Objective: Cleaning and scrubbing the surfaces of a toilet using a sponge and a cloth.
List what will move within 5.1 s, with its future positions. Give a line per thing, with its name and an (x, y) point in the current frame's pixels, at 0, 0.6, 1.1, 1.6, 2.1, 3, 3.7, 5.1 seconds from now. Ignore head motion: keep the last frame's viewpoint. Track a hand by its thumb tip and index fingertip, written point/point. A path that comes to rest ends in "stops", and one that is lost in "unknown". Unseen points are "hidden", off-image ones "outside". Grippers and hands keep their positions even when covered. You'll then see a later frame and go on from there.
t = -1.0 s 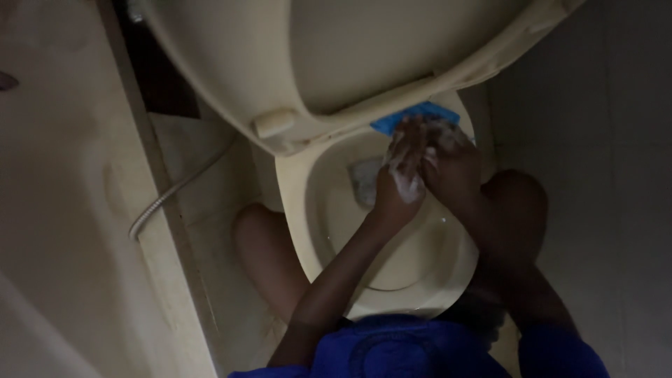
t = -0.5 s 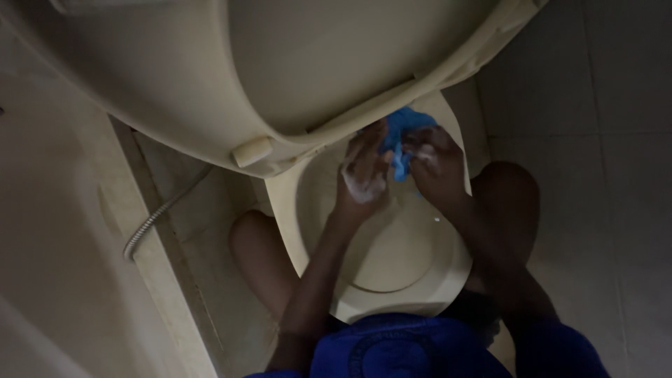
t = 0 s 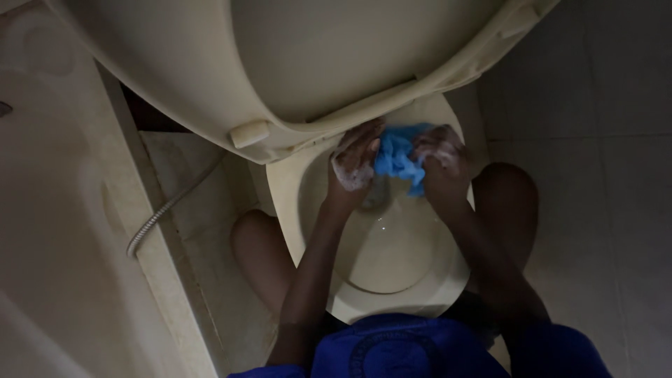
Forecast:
blue cloth: (402, 155) (455, 105) (434, 105) (448, 130) (437, 124) (433, 171) (425, 139) (347, 136)
left hand: (378, 142)/(382, 128) (436, 140)/(432, 114) (426, 143)/(424, 113) (434, 167)/(434, 138) (424, 163)/(424, 137) (423, 206)/(418, 191) (438, 175)/(414, 145) (357, 180)/(348, 160)
right hand: (420, 151)/(414, 147) (447, 139)/(445, 134) (429, 143)/(433, 145) (445, 161)/(447, 138) (429, 161)/(431, 137) (425, 211)/(419, 189) (428, 170)/(424, 143) (350, 153)/(355, 139)

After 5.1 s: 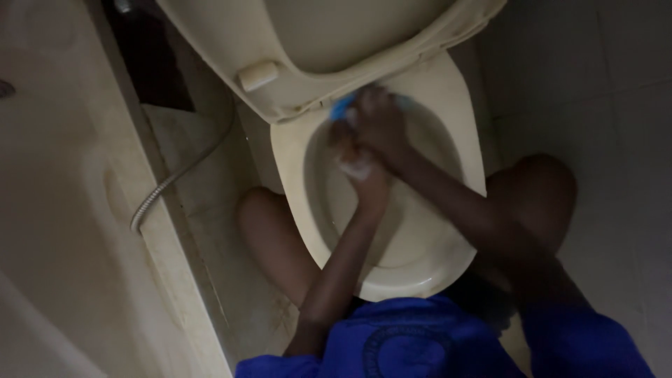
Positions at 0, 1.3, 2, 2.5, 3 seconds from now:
blue cloth: (355, 105) (314, 154) (300, 156) stops
left hand: (367, 149)/(357, 128) (322, 177)/(314, 156) (298, 188)/(284, 162) (297, 195)/(287, 171) (298, 192)/(289, 171)
right hand: (358, 125)/(363, 110) (322, 181)/(325, 159) (302, 185)/(304, 162) (300, 201)/(303, 164) (304, 202)/(299, 169)

